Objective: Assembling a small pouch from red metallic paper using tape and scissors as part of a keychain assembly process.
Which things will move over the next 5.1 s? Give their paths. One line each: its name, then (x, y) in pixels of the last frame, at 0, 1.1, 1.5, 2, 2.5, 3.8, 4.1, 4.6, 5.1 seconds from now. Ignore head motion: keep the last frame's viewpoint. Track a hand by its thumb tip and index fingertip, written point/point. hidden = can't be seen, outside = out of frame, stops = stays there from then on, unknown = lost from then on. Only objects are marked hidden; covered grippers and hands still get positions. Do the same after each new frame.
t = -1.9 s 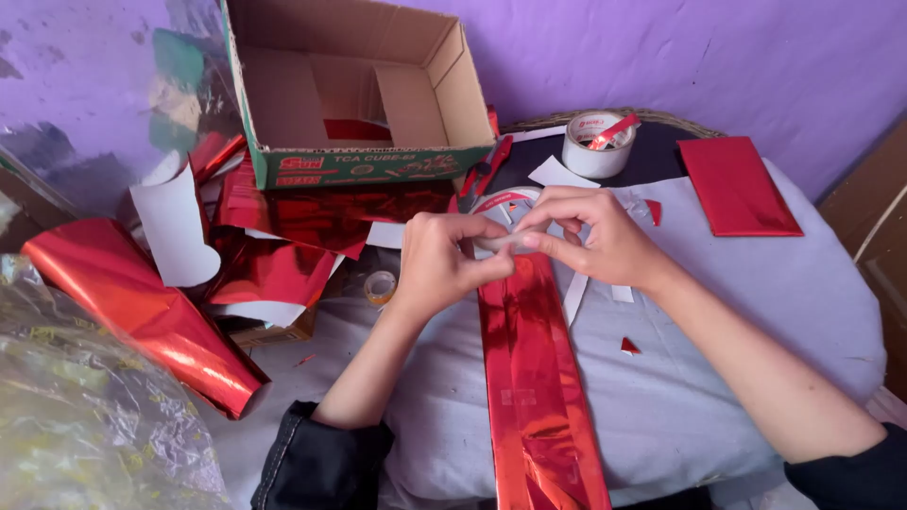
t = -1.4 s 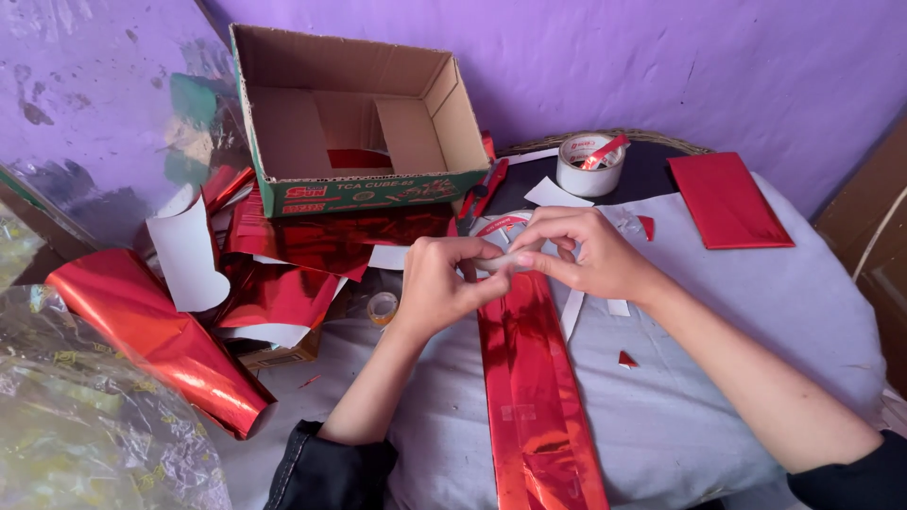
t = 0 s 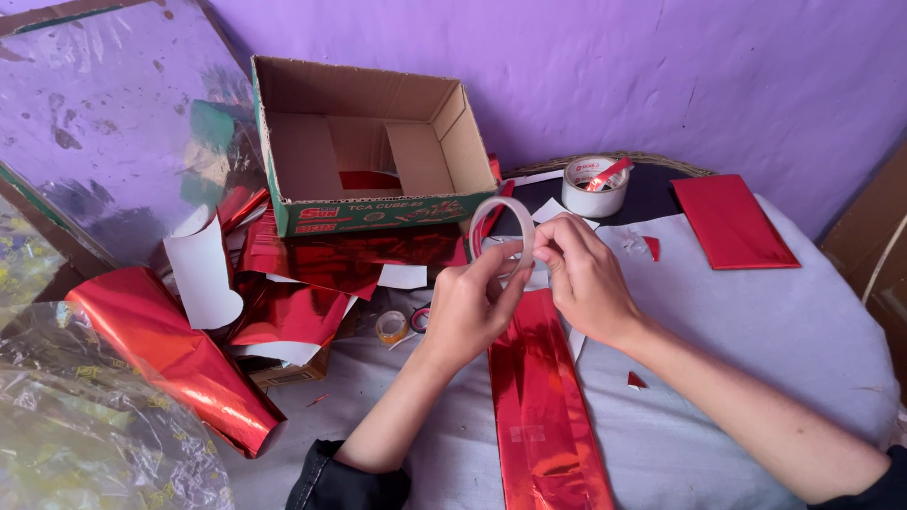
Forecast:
thin roll of clear tape: (502, 235) (495, 238) (505, 238) (516, 259) (525, 286) (513, 290) (511, 295) (531, 312) (544, 267)
left hand: (522, 278)/(523, 250) (531, 276)/(525, 265) (529, 269)/(508, 244) (538, 268)/(520, 239) (512, 251)/(514, 245) (504, 243)/(501, 239) (504, 243)/(503, 237) (503, 242)/(504, 231) (420, 307)/(416, 279)
right hand: (538, 241)/(540, 250) (540, 239)/(539, 249) (541, 242)/(543, 253) (533, 251)/(538, 257) (514, 298)/(540, 244) (510, 292)/(524, 270) (527, 267)/(512, 264) (529, 272)/(519, 252) (553, 239)/(552, 199)

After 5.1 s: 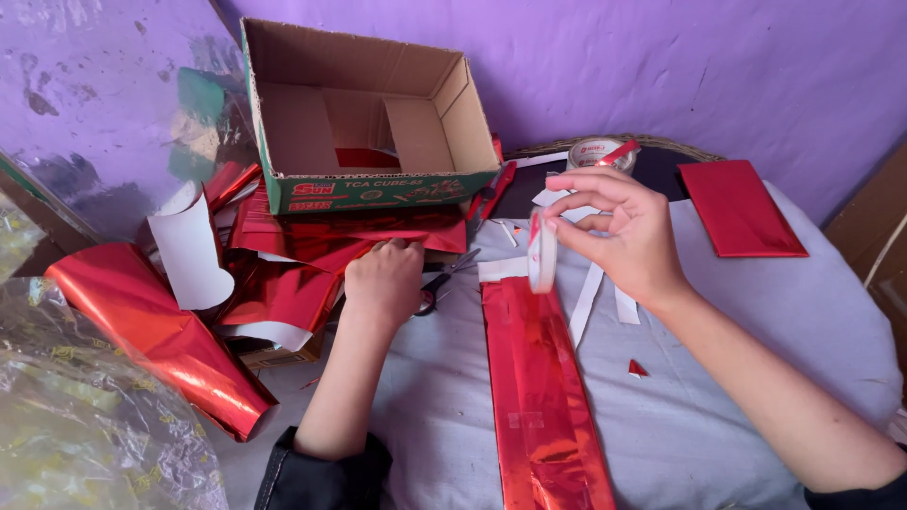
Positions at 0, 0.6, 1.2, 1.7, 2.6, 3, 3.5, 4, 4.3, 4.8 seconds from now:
thin roll of clear tape: (541, 252) (542, 247) (541, 243) (544, 248) (540, 263) (541, 254) (531, 269) (562, 262) (548, 275) (552, 294)
black and pink scissors: (439, 283) (448, 273) (444, 277) (474, 260) (470, 259) (462, 252) (487, 251) (469, 256) (474, 250) (488, 256)
left hand: (414, 292)/(409, 264) (403, 264)/(416, 276) (431, 277)/(437, 251) (458, 288)/(459, 232) (457, 271)/(479, 234) (434, 263)/(457, 226) (538, 272)/(517, 264) (530, 273)/(502, 252) (470, 278)/(484, 207) (464, 254)/(500, 209)
right hand: (551, 223)/(552, 181) (552, 226)/(553, 180) (553, 229)/(553, 179) (543, 239)/(531, 197) (532, 250)/(511, 226) (540, 238)/(529, 199) (530, 238)/(535, 196) (567, 214)/(577, 167) (555, 219)/(562, 171) (546, 237)/(547, 191)

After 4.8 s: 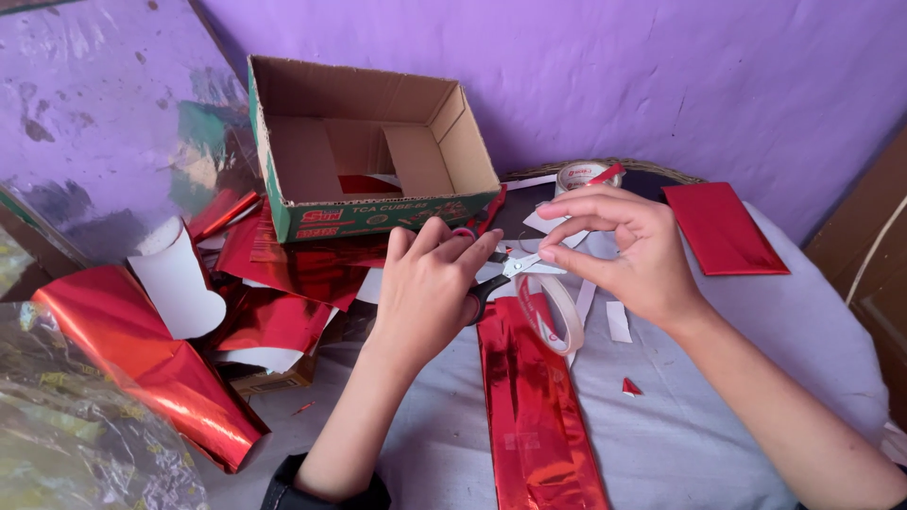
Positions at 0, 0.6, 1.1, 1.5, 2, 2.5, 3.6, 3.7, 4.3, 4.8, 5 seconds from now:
thin roll of clear tape: (550, 313) (549, 311) (555, 292) (550, 280) (523, 284) (517, 279) (417, 263) stops
black and pink scissors: (496, 276) (503, 271) (514, 264) (488, 252) (384, 303) stops
left hand: (464, 275)/(498, 231) (472, 274)/(496, 250) (480, 265)/(515, 225) (460, 279)/(468, 228) (417, 282)/(404, 284) (506, 309)/(505, 302) (490, 274)/(490, 268) (490, 280)/(486, 250) (484, 309)/(491, 250) (475, 314)/(473, 221) (480, 318)/(473, 221)
right hand: (543, 258)/(543, 214) (552, 258)/(548, 223) (551, 263)/(544, 225) (565, 236)/(570, 185) (585, 205)/(571, 182) (564, 239)/(551, 195) (549, 277)/(528, 212) (534, 304)/(525, 223) (535, 308)/(514, 240) (543, 313)/(523, 213) (542, 316)/(520, 215)

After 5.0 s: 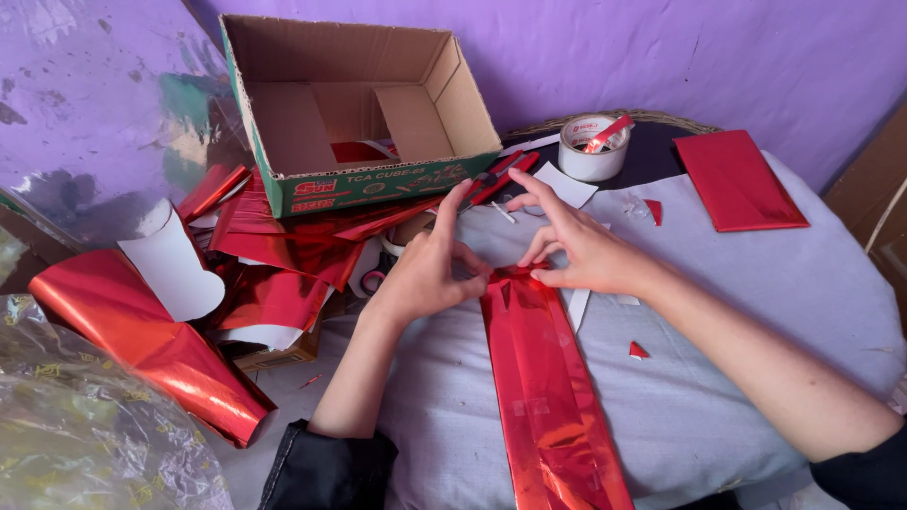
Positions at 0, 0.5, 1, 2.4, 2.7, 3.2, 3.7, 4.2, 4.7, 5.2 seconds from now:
left hand: (478, 283)/(466, 183) (478, 284)/(483, 183) (472, 288)/(499, 206) (504, 282)/(499, 287) (508, 283)/(502, 288) (514, 290)/(501, 296) (486, 291)/(475, 276) (482, 232)/(476, 219) (474, 219)/(475, 223) (460, 232)/(464, 229)
right hand: (542, 278)/(515, 174) (542, 276)/(532, 159) (523, 275)/(535, 167) (538, 267)/(526, 179) (534, 269)/(526, 180) (533, 270)/(523, 183) (532, 274)/(519, 184) (541, 251)/(527, 154) (543, 252)/(531, 149) (523, 261)/(505, 234)

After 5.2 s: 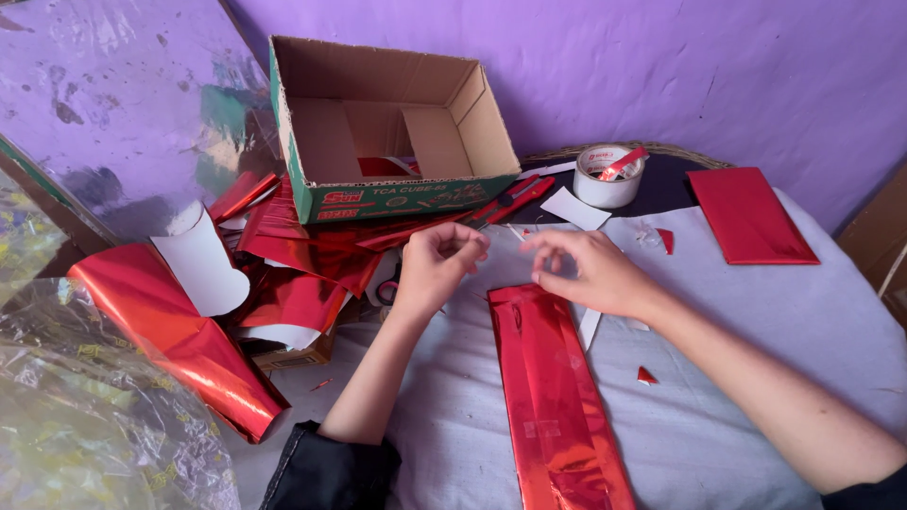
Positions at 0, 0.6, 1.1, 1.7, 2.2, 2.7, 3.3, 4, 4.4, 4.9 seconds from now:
long red metallic paper pouch: (554, 401) (556, 400) (555, 405) (551, 391) (543, 324) (564, 309) (549, 301) (544, 338) (523, 375) (532, 389)
left hand: (481, 247)/(484, 244) (500, 309)/(498, 250) (507, 318)/(486, 254) (506, 320)/(490, 228) (480, 223)/(419, 172) (450, 207)/(406, 159) (463, 216)/(406, 168) (470, 218)/(415, 160) (498, 259)/(460, 187) (513, 262)/(469, 178)
right hand: (540, 279)/(524, 252) (535, 302)/(535, 274) (542, 321)/(532, 271) (546, 299)/(531, 240) (551, 231)/(548, 222) (545, 283)/(529, 254) (548, 278)/(535, 247) (550, 239)/(531, 220) (537, 255)/(528, 243) (524, 272)/(514, 255)

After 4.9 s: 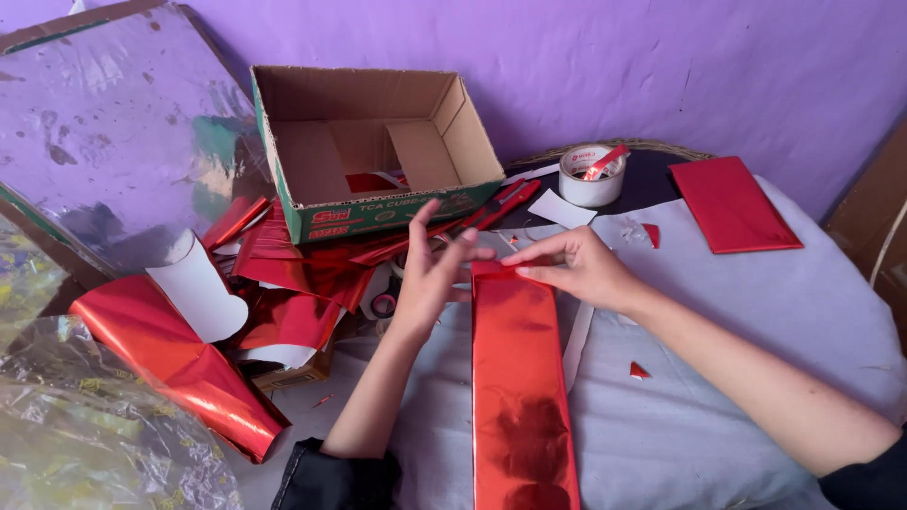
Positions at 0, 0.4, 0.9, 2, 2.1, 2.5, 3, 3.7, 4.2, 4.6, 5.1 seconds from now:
long red metallic paper pouch: (522, 392) (521, 394) (505, 400) (482, 364) (482, 366) (476, 383) (475, 397) stops
left hand: (497, 269)/(448, 189) (494, 270)/(439, 183) (494, 292)/(462, 203) (504, 279)/(473, 198) (504, 279)/(474, 199) (503, 299)/(473, 208) (498, 316)/(474, 218) (507, 293)/(509, 302) (516, 292)/(513, 298) (523, 295)/(512, 293) (518, 300)/(510, 286)
right hand: (509, 278)/(498, 261) (529, 263)/(509, 256) (517, 290)/(508, 283) (545, 247)/(538, 251) (537, 256)/(534, 252) (531, 286)/(522, 277) (527, 304)/(510, 297) (541, 300)/(516, 273) (543, 301)/(514, 274) (544, 300)/(514, 273) (539, 304)/(531, 293)

